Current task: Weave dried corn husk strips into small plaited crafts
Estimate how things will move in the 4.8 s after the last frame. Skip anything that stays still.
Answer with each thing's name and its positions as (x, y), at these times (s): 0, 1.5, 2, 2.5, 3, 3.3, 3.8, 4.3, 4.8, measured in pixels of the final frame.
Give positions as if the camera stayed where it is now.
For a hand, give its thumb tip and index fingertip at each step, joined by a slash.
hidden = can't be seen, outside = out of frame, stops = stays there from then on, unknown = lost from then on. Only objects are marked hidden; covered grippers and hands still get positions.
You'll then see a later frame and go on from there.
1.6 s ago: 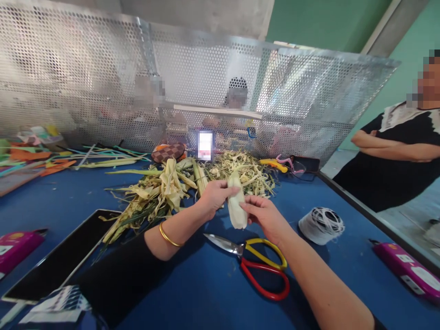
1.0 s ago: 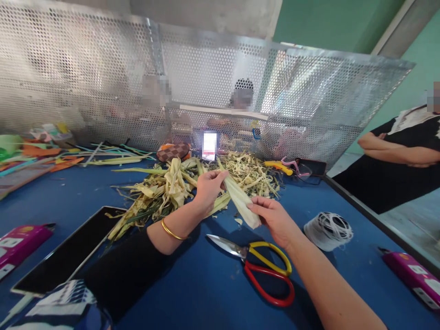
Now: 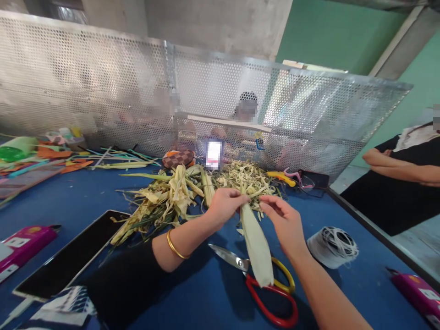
scissors with red and yellow handles: (249, 272) (249, 272) (249, 272) (249, 272) (249, 272) (249, 272) (252, 275) (275, 289) (293, 251)
pale corn husk with thin curved tail: (256, 241) (267, 218) (300, 236) (281, 228) (261, 208) (265, 216) (237, 210) (235, 216) (235, 218)
pale green corn husk: hidden (224, 217) (200, 217) (206, 205) stops
left hand: (252, 197)/(243, 207) (226, 188)/(224, 195) (210, 183)/(212, 181) (276, 248)/(272, 247) (249, 204)/(249, 208) (245, 182)/(243, 185) (247, 192)/(246, 195) (251, 198)/(248, 204) (255, 207)/(251, 213)
right hand: (259, 205)/(258, 200) (301, 195)/(300, 198) (316, 192)/(315, 199) (303, 195)/(303, 199) (289, 196)/(293, 186) (262, 209)/(265, 224) (258, 267)/(254, 250) (291, 305)/(267, 262) (284, 265)/(281, 238)

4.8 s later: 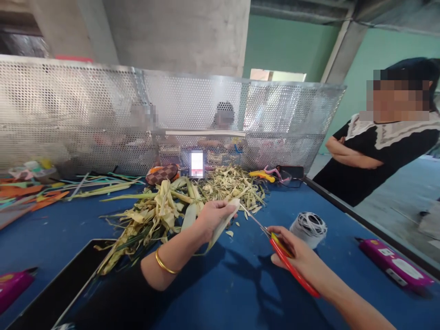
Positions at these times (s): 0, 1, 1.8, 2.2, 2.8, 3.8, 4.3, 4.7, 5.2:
scissors with red and yellow handles: (274, 241) (269, 244) (265, 227) (265, 227) (269, 199) (263, 206) (263, 204) (263, 218) (261, 221)
pale corn husk with thin curved tail: (223, 223) (223, 235) (235, 277) stops
pale green corn husk: (189, 217) (189, 217) (189, 238) (197, 230) (238, 225) (237, 220) (236, 217) (223, 202) (227, 206)
left hand: (237, 209)/(235, 215) (243, 219)/(242, 224) (191, 222)/(199, 227) (194, 226)/(193, 228) (257, 213)/(245, 209) (250, 212)/(239, 210) (247, 209)/(244, 211) (233, 195)/(232, 197) (236, 201)/(236, 203)
right hand: (269, 256)/(265, 233) (260, 253)/(257, 241) (256, 226)/(255, 219) (255, 227)/(253, 220) (255, 200)/(258, 189) (248, 210)/(254, 196) (250, 207)/(256, 195) (253, 225)/(251, 211) (250, 224)/(249, 224)

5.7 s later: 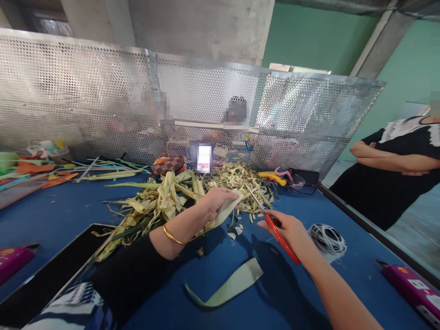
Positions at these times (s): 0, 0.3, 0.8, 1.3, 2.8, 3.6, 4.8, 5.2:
scissors with red and yellow handles: (271, 224) (285, 251) (290, 271) (283, 264) stops
pale green corn husk: (225, 210) (222, 205) (238, 217) (238, 216) (251, 229) (249, 229) (248, 221) (248, 221)
left hand: (239, 198)/(238, 199) (236, 187)/(233, 186) (252, 195)/(246, 197) (245, 192)/(238, 194) (256, 201)/(254, 208) (255, 203)/(254, 212) (256, 197)/(251, 207) (255, 197)/(250, 207)
right hand: (259, 223)/(260, 216) (280, 253)/(279, 236) (301, 276)/(294, 268) (238, 207)/(241, 209) (254, 202)/(255, 204) (255, 203)/(257, 209) (256, 201)/(256, 207) (257, 201)/(261, 209)

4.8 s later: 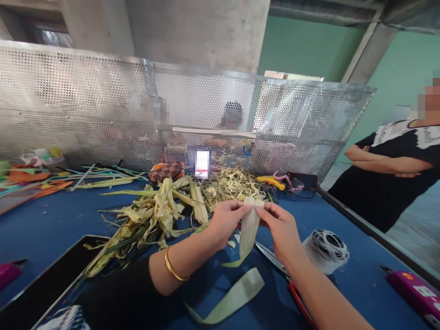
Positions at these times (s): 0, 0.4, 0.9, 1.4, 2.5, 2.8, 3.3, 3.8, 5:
pale green corn husk: (248, 228) (248, 228) (244, 223) (249, 218) (252, 209) (255, 209) (222, 220) (259, 210) (242, 218)
left hand: (255, 203)/(251, 214) (254, 203)/(250, 213) (247, 196)/(246, 209) (254, 204)/(248, 214) (252, 202)/(246, 212) (255, 206)/(250, 214) (237, 194)/(233, 201) (258, 226)/(255, 228) (246, 190)/(240, 203)
right hand: (255, 207)/(256, 213) (257, 207)/(261, 215) (248, 212)/(250, 218) (256, 207)/(258, 214) (254, 207)/(255, 211) (255, 207)/(257, 213) (299, 206)/(293, 206) (260, 205)/(255, 208) (244, 224)/(240, 235)

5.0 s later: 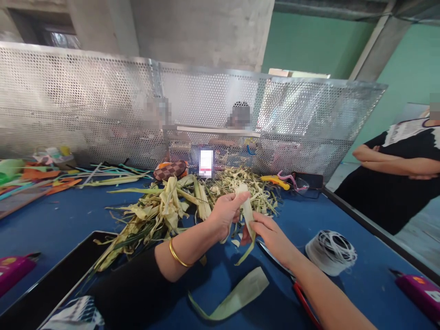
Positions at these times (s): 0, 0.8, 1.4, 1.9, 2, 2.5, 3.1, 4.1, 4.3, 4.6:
pale corn husk with thin curved tail: (239, 296) (237, 290) (251, 226) (256, 234) (258, 235) (258, 239) (256, 237) (253, 234) stops
pale green corn husk: (247, 217) (243, 201) (242, 202) (242, 200) (242, 200) (243, 200) (243, 198) (240, 197) stops
left hand: (250, 190)/(244, 202) (256, 204)/(250, 210) (262, 213)/(254, 216) (258, 207)/(257, 213) (258, 207)/(257, 214) (258, 206)/(256, 215) (258, 202)/(254, 212) (256, 200)/(253, 211) (254, 200)/(253, 209) (252, 199)/(251, 208)
right hand: (248, 223)/(244, 234) (256, 269)/(254, 270) (259, 208)/(261, 210) (259, 209)/(261, 212) (259, 209)/(261, 212) (259, 209)/(262, 213) (259, 207)/(259, 210) (263, 206)/(262, 209) stops

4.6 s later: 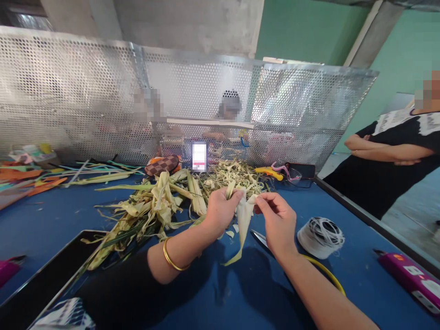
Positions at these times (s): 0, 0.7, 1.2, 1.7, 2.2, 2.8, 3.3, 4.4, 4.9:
pale corn husk with thin curved tail: (244, 222) (247, 214) (243, 214) (246, 212) (244, 204) (244, 195) (241, 190) (218, 177) (249, 192)
pale green corn husk: (230, 189) (235, 193) (233, 193) (235, 194) (232, 192) (231, 194) (230, 193) (219, 200) (235, 192)
narrow pale corn husk strip: hidden hidden hidden hidden hidden hidden hidden (285, 200) (233, 269)
left hand: (244, 191)/(244, 199) (254, 197)/(247, 206) (247, 194)/(246, 202) (248, 196)/(246, 204) (245, 194)/(243, 201) (244, 195)/(243, 200) (240, 194)/(239, 198) (229, 181)/(226, 189) (253, 203)/(249, 207)
right hand: (257, 197)/(256, 199) (253, 198)/(253, 200) (252, 199)/(252, 199) (253, 199)/(253, 202) (248, 201)/(249, 204) (252, 202)/(252, 202) (248, 200)/(248, 202) (287, 191)/(287, 190) (261, 205)/(257, 200)

